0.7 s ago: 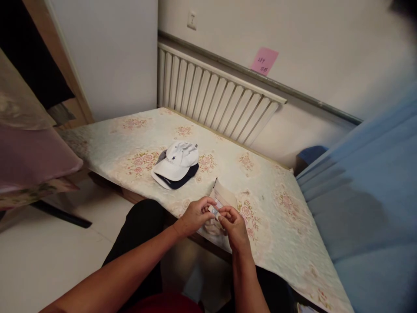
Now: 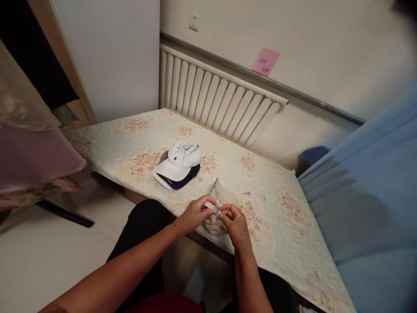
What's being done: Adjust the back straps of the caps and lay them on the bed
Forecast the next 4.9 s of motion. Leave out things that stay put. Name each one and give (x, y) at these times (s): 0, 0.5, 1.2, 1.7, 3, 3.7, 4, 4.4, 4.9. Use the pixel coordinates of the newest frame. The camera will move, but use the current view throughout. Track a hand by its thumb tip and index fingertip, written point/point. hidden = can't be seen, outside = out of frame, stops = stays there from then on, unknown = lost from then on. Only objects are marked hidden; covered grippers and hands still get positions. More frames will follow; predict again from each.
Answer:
beige baseball cap: (220, 207) (217, 207) (221, 210) (221, 210) (219, 219) (220, 221) (219, 223) (238, 201) (272, 195)
left hand: (214, 211)/(216, 205) (205, 195)/(206, 193) (210, 201)/(210, 200) (214, 196)/(212, 193) (220, 207)/(219, 205) (224, 209)/(223, 206) (222, 211)/(222, 207) (209, 186)/(208, 187) (213, 201)/(212, 201)
right hand: (218, 213)/(220, 211) (230, 218)/(229, 217) (237, 217)/(236, 216) (238, 217)/(238, 218) (224, 208)/(224, 214) (227, 208)/(228, 214) (222, 215)/(224, 220) (257, 187)/(257, 192) (260, 185)/(261, 189)

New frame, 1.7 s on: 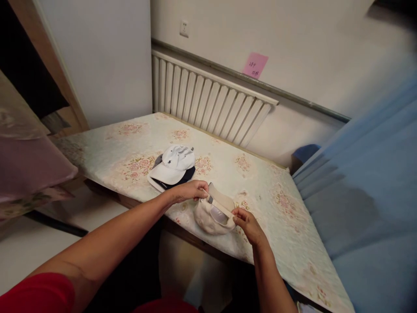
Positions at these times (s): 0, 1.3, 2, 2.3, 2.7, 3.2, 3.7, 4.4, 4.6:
beige baseball cap: (215, 211) (213, 221) (214, 222) (213, 224) (231, 201) (263, 194) (230, 215) stops
left hand: (208, 197)/(206, 195) (214, 208)/(213, 206) (217, 210)/(217, 207) (216, 212)/(216, 208) (203, 188)/(202, 189) (207, 203)/(206, 203) (209, 214)/(210, 212) (209, 220)/(210, 218) (207, 222)/(208, 220)
right hand: (232, 218)/(232, 218) (218, 209)/(218, 216) (221, 209)/(222, 215) (216, 216)/(219, 221) (249, 187)/(250, 192) (252, 184)/(253, 188) (217, 212)/(215, 217) (222, 210)/(213, 212) (219, 207)/(218, 206)

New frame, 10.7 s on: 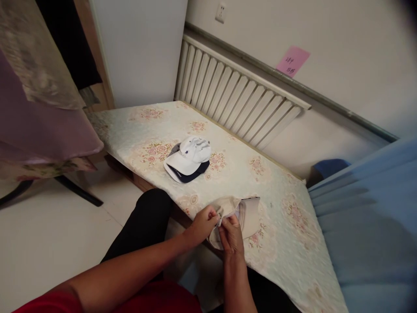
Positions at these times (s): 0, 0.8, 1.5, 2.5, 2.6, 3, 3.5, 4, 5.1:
beige baseball cap: (234, 216) (233, 215) (233, 215) (234, 212) (236, 212) (229, 213) (235, 202) (233, 184) (220, 182)
left hand: (218, 217)/(215, 219) (215, 217)/(212, 219) (217, 218)/(213, 218) (208, 211)/(209, 211) (210, 207)/(208, 209) (204, 201)/(202, 203) (198, 196)/(196, 197) (214, 194)/(214, 200) unknown
right hand: (222, 217)/(225, 207) (220, 217)/(223, 207) (220, 215)/(223, 205) (211, 210)/(213, 202) (209, 208)/(210, 202) (255, 222)/(260, 222) (256, 207)/(253, 211) (254, 180)/(252, 183) (234, 180)/(230, 177)

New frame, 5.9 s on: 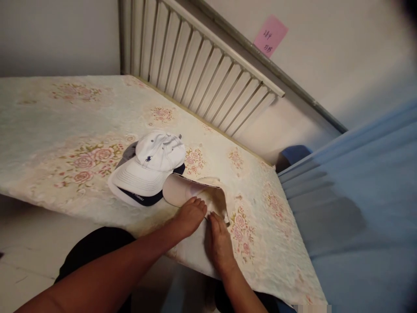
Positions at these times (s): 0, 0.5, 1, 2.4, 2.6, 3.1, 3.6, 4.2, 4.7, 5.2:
beige baseball cap: (199, 197) (198, 193) (196, 192) (190, 203) (190, 203) (188, 210) (186, 211) (186, 210) (187, 208) (185, 211)
left hand: (204, 211)/(206, 209) (203, 208)/(206, 204) (197, 212)/(198, 210) (191, 225)/(199, 213) (190, 224)/(198, 213) (197, 235)/(204, 223) (200, 240)/(205, 222) (202, 240)/(203, 221) (203, 241)/(204, 223) (205, 242)/(208, 221)
right hand: (217, 228)/(210, 215) (205, 228)/(213, 212) (205, 226)/(213, 213) (196, 240)/(203, 222) (205, 237)/(212, 221) (207, 238)/(206, 222) (205, 222)/(201, 209) (200, 218)/(196, 208) (194, 211)/(192, 199) (191, 213)/(191, 199)

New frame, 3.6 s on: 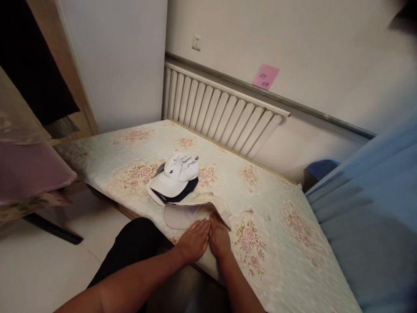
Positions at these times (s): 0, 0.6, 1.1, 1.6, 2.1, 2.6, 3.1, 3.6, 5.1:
beige baseball cap: (197, 214) (197, 213) (198, 212) (196, 214) (196, 212) (195, 211) (195, 211) (194, 210) (224, 198)
left hand: (207, 240)/(212, 225) (209, 241)/(211, 225) (210, 241)/(212, 227) (210, 242)/(214, 224) (200, 254)/(208, 239) (179, 230)/(178, 231) (180, 231)/(179, 229) (172, 230)/(170, 228) (210, 204)/(212, 192)
right hand: (212, 226)/(210, 214) (208, 221)/(206, 213) (203, 215)/(203, 206) (201, 216)/(202, 206) (200, 224)/(203, 213) (200, 229)/(204, 216) (200, 229)/(204, 216) (200, 229)/(204, 216) (199, 212)/(196, 205)

